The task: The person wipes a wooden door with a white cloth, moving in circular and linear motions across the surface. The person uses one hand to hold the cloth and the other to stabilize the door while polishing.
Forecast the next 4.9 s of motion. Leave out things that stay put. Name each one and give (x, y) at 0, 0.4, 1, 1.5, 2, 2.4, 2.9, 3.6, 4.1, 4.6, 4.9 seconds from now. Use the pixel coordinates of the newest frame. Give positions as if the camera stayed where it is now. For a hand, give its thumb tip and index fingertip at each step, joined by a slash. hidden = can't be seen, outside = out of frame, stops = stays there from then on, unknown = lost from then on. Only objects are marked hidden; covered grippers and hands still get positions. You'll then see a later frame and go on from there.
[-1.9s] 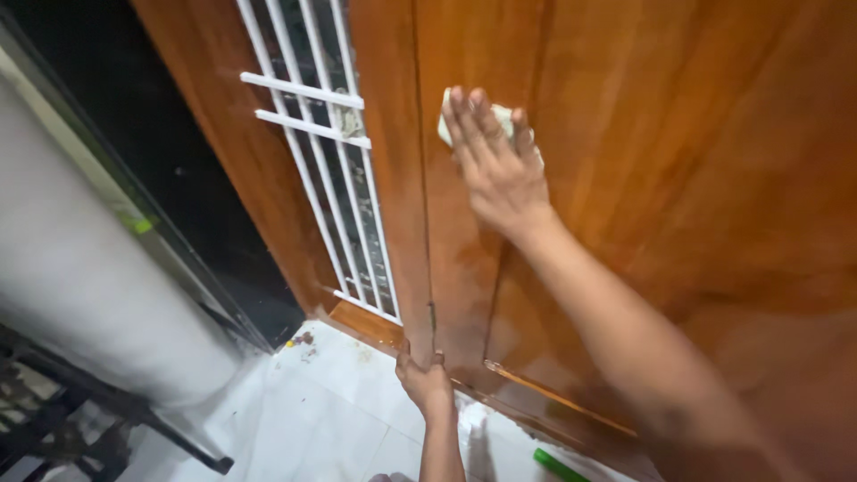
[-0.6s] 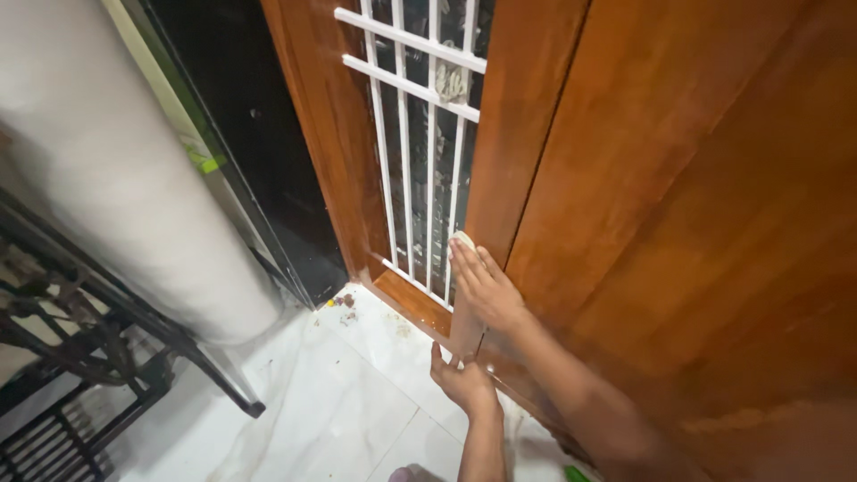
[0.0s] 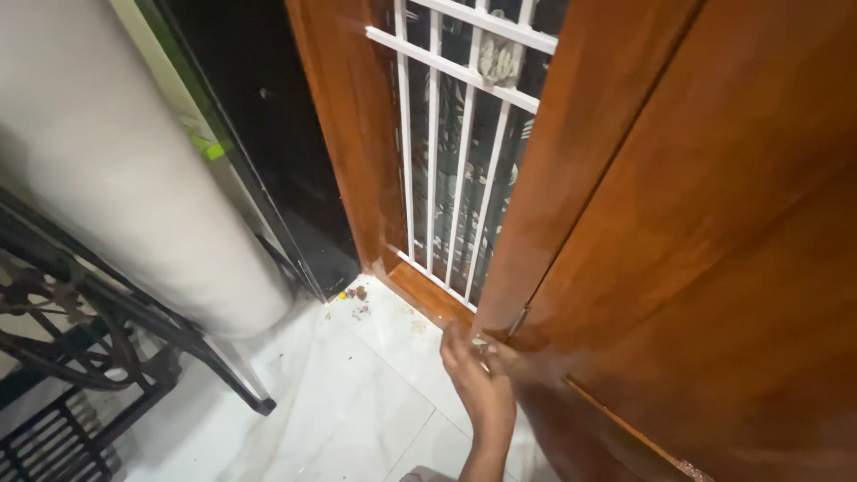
white cloth: (481, 344) (530, 278) (513, 368) (588, 282) (706, 50) (580, 307) outside outside (753, 379) (785, 352) outside
left hand: (485, 347)/(449, 319) (497, 354)/(468, 324) (511, 369)/(488, 332) (517, 369)/(500, 334) (522, 382)/(521, 334) (533, 383)/(535, 336) (525, 388)/(534, 340) (675, 422)/(676, 366) (730, 451)/(688, 383) (733, 452)/(725, 380) (738, 453)/(714, 377)
right hand: (484, 353)/(472, 320) (543, 323)/(531, 290) (531, 379)/(516, 348) (613, 319)/(597, 286) (692, 127)/(686, 66) (600, 340)/(575, 307) outside outside (793, 426)/(747, 378) (821, 407)/(766, 360) outside

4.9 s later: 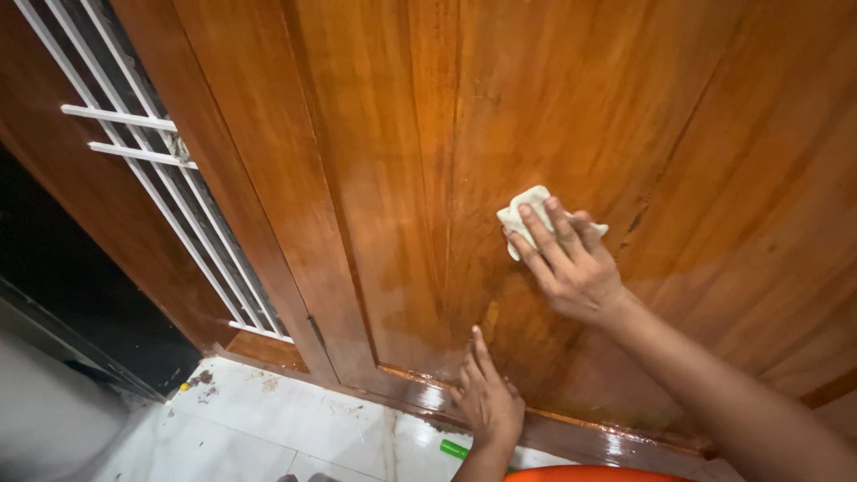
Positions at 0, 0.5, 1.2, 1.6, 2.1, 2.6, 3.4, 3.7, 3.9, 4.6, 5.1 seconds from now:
white cloth: (538, 221) (484, 267) (488, 241) (514, 234) (398, 240) (363, 233) (392, 369) (389, 283) (478, 155) (552, 165) (428, 294)
left hand: (507, 380)/(471, 329) (497, 381)/(454, 334) (398, 365)/(376, 314) (394, 380)/(375, 327) (393, 376)/(382, 326) (370, 367)/(336, 325) (368, 369)/(330, 338) (381, 392)/(363, 338) (386, 396)/(367, 341) (388, 395)/(369, 344) (389, 389)/(387, 337)
right hand: (530, 266)/(509, 236) (525, 299)/(493, 274) (517, 272)/(492, 250) (505, 288)/(499, 248) (419, 275)/(390, 246) (368, 258)/(351, 235) (405, 389)/(391, 373) (417, 302)/(398, 286) (461, 200)/(460, 165) (544, 205)/(536, 174) (460, 332)/(432, 300)

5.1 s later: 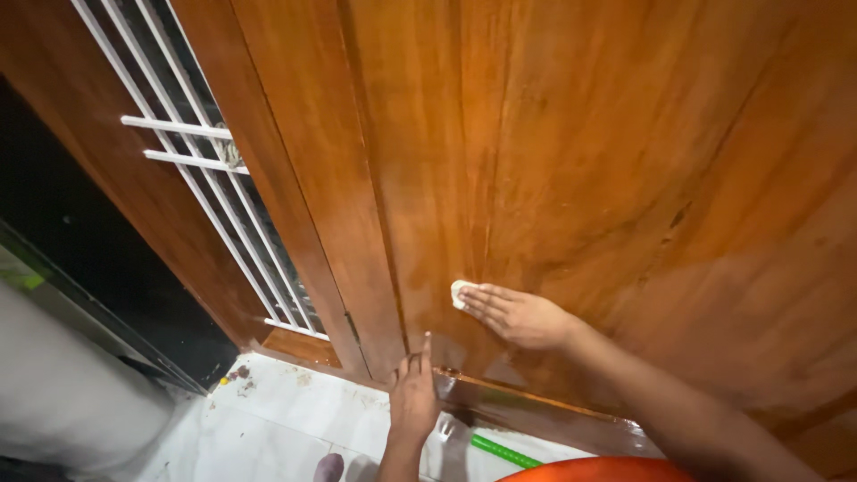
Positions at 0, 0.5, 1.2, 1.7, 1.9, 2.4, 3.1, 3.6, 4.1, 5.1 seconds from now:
white cloth: (465, 295) (672, 117) (664, 111) (718, 278) (843, 288) outside outside outside outside outside
left hand: (426, 389)/(423, 337) (439, 381)/(438, 332) (517, 374)/(503, 325) (579, 378)/(568, 325) (681, 350)/(676, 301) outside outside outside outside outside
right hand: (498, 332)/(469, 300) (621, 163)/(662, 97) (580, 171)/(643, 94) (748, 321)/(707, 280) outside/(824, 290) outside outside outside outside outside

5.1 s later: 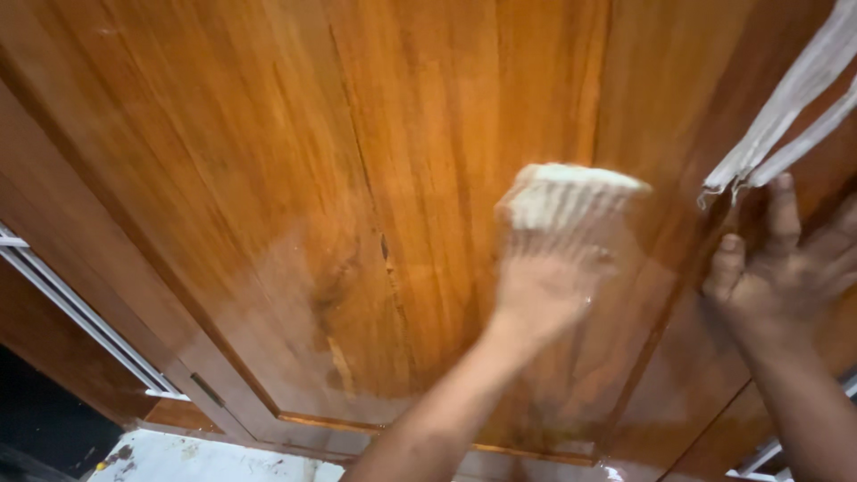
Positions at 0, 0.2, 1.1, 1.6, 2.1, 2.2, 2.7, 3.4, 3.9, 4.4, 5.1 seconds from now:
white cloth: (568, 197) (660, 153) (621, 340) (551, 308) (549, 338) (543, 325) (677, 208) (640, 225) (708, 246) (599, 195) (638, 330)
left hand: (586, 234)/(555, 184) (661, 229)/(687, 159) (613, 382)/(632, 330) (580, 349)/(574, 305) (570, 381)/(576, 338) (567, 359)/(564, 318) (689, 268)/(711, 221) (655, 276)/(679, 233) (686, 290)/(745, 253) (657, 238)/(658, 181) (706, 370)/(784, 358)
right hand: (736, 240)/(784, 183) (739, 241)/(781, 182) (749, 230)/(799, 180) (668, 268)/(721, 206) (689, 266)/(714, 210) (691, 265)/(713, 210) (757, 242)/(792, 200) (779, 205)/outside (789, 233)/(848, 190) (793, 311)/outside outside

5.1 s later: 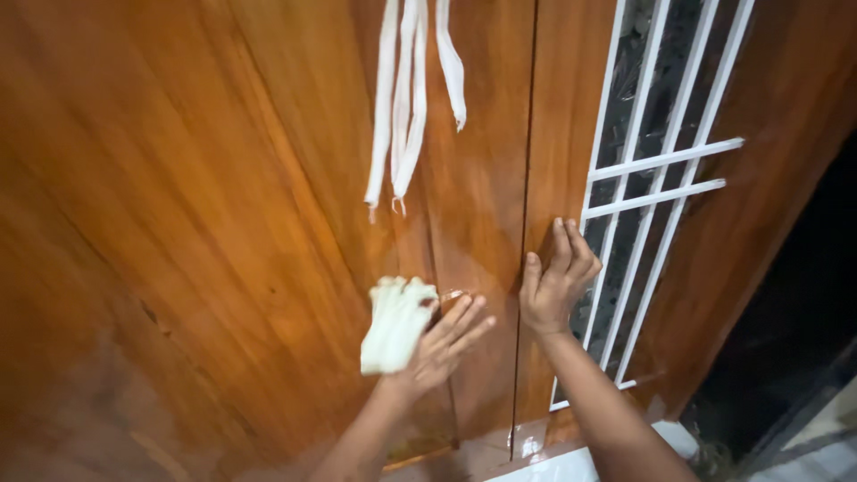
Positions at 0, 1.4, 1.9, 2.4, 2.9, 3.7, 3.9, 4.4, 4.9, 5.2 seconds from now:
white cloth: (398, 323) (344, 102) (443, 361) (481, 189) (554, 368) (478, 25) (445, 131) (435, 394) (222, 108) (96, 329)
left hand: (458, 334)/(492, 305) (422, 157)/(385, 104) (437, 388)/(456, 357) (484, 242)/(493, 210) (535, 401)/(568, 374) (506, 76)/(478, 6) (494, 188)/(468, 123) (426, 424)/(447, 393) (283, 168)/(247, 111) (161, 304)/(91, 316)
right hand: (534, 252)/(562, 221) (528, 229)/(563, 194) (537, 242)/(577, 208) (557, 244)/(593, 214) (642, 212)/(600, 221) (544, 210)/(589, 165) (539, 205)/(582, 156) (433, 252)/(445, 201) (436, 248)/(439, 205) (428, 248)/(455, 198)

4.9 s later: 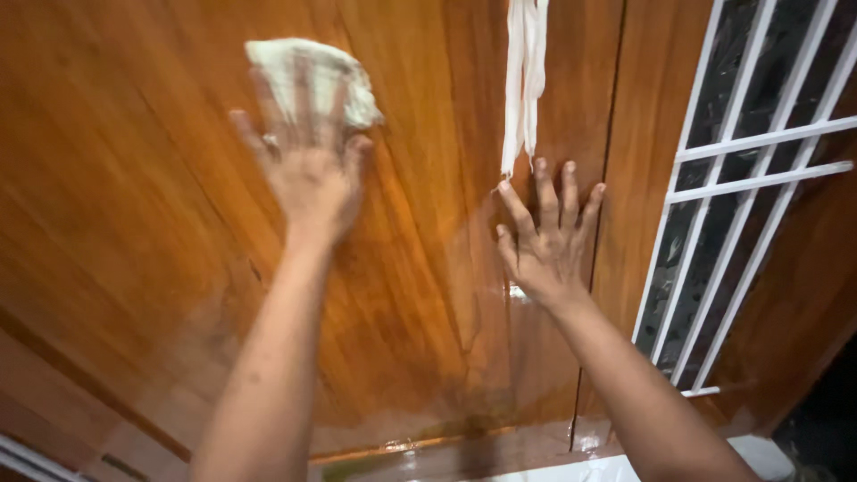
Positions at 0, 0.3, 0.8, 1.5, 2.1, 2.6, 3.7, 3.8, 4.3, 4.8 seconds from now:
white cloth: (311, 86) (198, 280) (255, 346) (278, 388) (316, 310) (382, 265) (383, 280) (377, 352) (429, 311) (484, 256)
left hand: (360, 143)/(332, 89) (248, 264)/(195, 269) (318, 320)/(252, 337) (328, 362)/(285, 374) (360, 317)/(301, 323) (411, 290)/(373, 265) (343, 356)/(317, 340) (329, 364)/(300, 351) (350, 367)/(319, 346) (378, 340)/(353, 313)
right hand: (499, 228)/(506, 184) (491, 228)/(523, 177) (491, 244)/(506, 198) (485, 247)/(498, 201) (488, 254)/(496, 206) (479, 262)/(480, 224) (388, 312)/(362, 275) (401, 376)/(365, 358) (456, 328)/(414, 321) (484, 289)/(475, 256)

